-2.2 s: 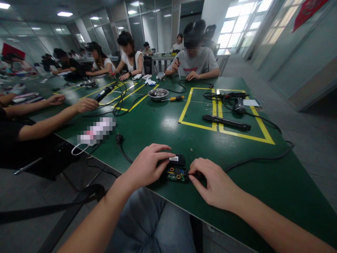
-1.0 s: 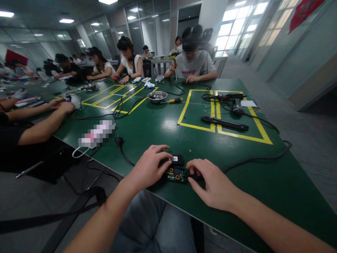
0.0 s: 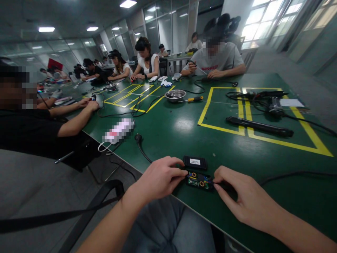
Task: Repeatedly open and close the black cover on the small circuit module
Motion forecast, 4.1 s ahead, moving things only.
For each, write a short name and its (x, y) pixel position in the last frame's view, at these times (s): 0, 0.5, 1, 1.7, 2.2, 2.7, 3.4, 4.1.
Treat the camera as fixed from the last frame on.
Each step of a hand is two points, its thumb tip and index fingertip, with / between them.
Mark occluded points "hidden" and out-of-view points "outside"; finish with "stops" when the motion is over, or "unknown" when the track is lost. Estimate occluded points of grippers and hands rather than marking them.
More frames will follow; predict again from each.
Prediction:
black plastic cover with white label: (195, 162) (193, 159) (200, 175) (195, 161) (195, 162) (195, 162) (203, 172) (198, 174)
left hand: (184, 177)/(188, 177) (193, 165)/(197, 160) (194, 179)/(205, 176) (191, 162)/(195, 161) unknown
right hand: (216, 183)/(216, 189) (216, 182)/(216, 188) (218, 184)/(216, 179) (212, 184)/(207, 173) (213, 184)/(207, 175) (212, 184)/(208, 177) (217, 185)/(217, 178) (216, 184)/(217, 180)

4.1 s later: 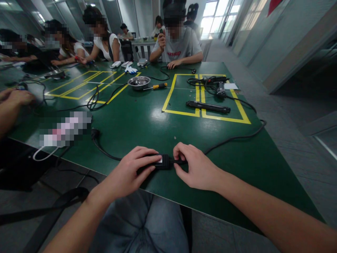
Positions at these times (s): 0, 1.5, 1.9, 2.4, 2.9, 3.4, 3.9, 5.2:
black plastic cover with white label: (160, 161) (158, 146) (158, 146) (158, 146) (161, 163) (158, 148) (156, 151) (161, 162)
left hand: (154, 165)/(165, 159) (144, 163)/(147, 165) (144, 161)/(146, 166) (155, 149)/(160, 143) (156, 167)/(167, 161) (154, 152)/(158, 145) (147, 170)/(152, 159) (155, 165)/(165, 159)
right hand: (177, 165)/(177, 161) (175, 164)/(172, 164) (175, 164)/(175, 167) (174, 162)/(176, 166) (176, 164)/(177, 166) (175, 164)/(175, 165) (170, 169)/(165, 160) (176, 163)/(176, 165)

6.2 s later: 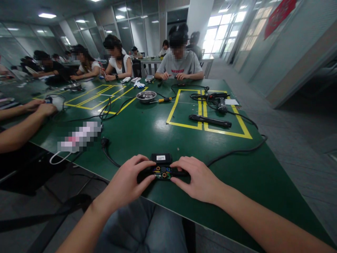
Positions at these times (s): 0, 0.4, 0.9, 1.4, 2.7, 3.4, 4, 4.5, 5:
black plastic cover with white label: (161, 159) (161, 159) (162, 159) (162, 166) (159, 159) (161, 159) (164, 172) (165, 172) (163, 160)
left hand: (154, 173)/(158, 164) (152, 177)/(156, 167) (154, 163)/(161, 162) (155, 169)/(163, 163) (155, 175)/(160, 168) (156, 163)/(162, 160) (156, 178)/(168, 170) (158, 177)/(168, 169) (156, 162)/(161, 158)
right hand: (173, 178)/(171, 170) (174, 178)/(171, 170) (179, 172)/(180, 176) (180, 175)/(179, 173) (172, 179)/(169, 169) (181, 173)/(179, 177) (181, 174)/(180, 175) (180, 175)/(180, 173) (177, 174)/(175, 170)

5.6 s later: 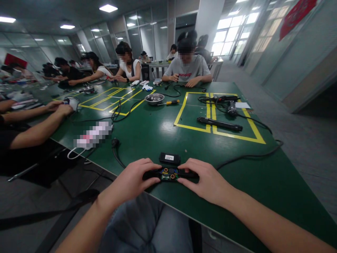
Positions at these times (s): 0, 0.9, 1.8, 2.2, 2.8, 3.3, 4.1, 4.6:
black plastic cover with white label: (170, 159) (170, 159) (171, 158) (172, 169) (172, 171) (172, 172) (164, 160) (168, 160)
left hand: (157, 179)/(163, 170) (159, 170)/(159, 174) (169, 160)/(175, 156) (170, 173)/(178, 168) (169, 176)/(176, 168) (167, 177)/(177, 170) (163, 169)/(168, 160) (158, 167)/(164, 161)
right hand: (179, 178)/(177, 172) (187, 177)/(187, 179) (186, 173)/(185, 177) (189, 174)/(186, 174) (187, 176)/(183, 174) (183, 178)/(176, 169) (180, 185)/(182, 175) (181, 183)/(178, 174)

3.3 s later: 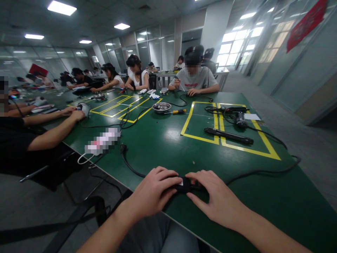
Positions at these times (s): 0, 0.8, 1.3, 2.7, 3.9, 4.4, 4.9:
black plastic cover with white label: (180, 184) (173, 171) (175, 171) (181, 184) (175, 170) (175, 170) (173, 173)
left hand: (175, 190)/(185, 183) (171, 180)/(177, 172) (166, 178)/(172, 172) (175, 186)/(184, 182) (165, 186)/(170, 180) (163, 178)/(165, 182) (169, 172)/(176, 168)
right hand: (191, 192)/(184, 181) (188, 200)/(191, 188) (189, 197)/(187, 187) (195, 190)/(195, 193) (187, 194)/(183, 184) (196, 188)/(196, 193) (196, 191)/(196, 194)

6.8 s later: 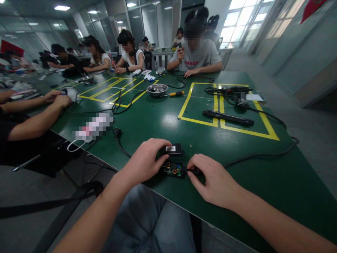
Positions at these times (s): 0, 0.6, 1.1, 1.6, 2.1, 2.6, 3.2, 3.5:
black plastic cover with white label: (171, 149) (172, 153) (172, 153) (174, 167) (173, 153) (170, 155) stops
left hand: (167, 156)/(173, 150) (161, 173)/(167, 163) (162, 160)/(165, 163) (167, 168)/(177, 162) (169, 156)/(175, 152) (160, 173)/(166, 165) (156, 167)/(156, 172) (156, 166)/(157, 170)
right hand: (191, 171)/(190, 174) (183, 176)/(180, 167) (189, 170)/(188, 175) (188, 170)/(188, 175) (188, 170)/(187, 173) (183, 173)/(180, 167) (190, 172)/(190, 178) (190, 172)/(190, 178)

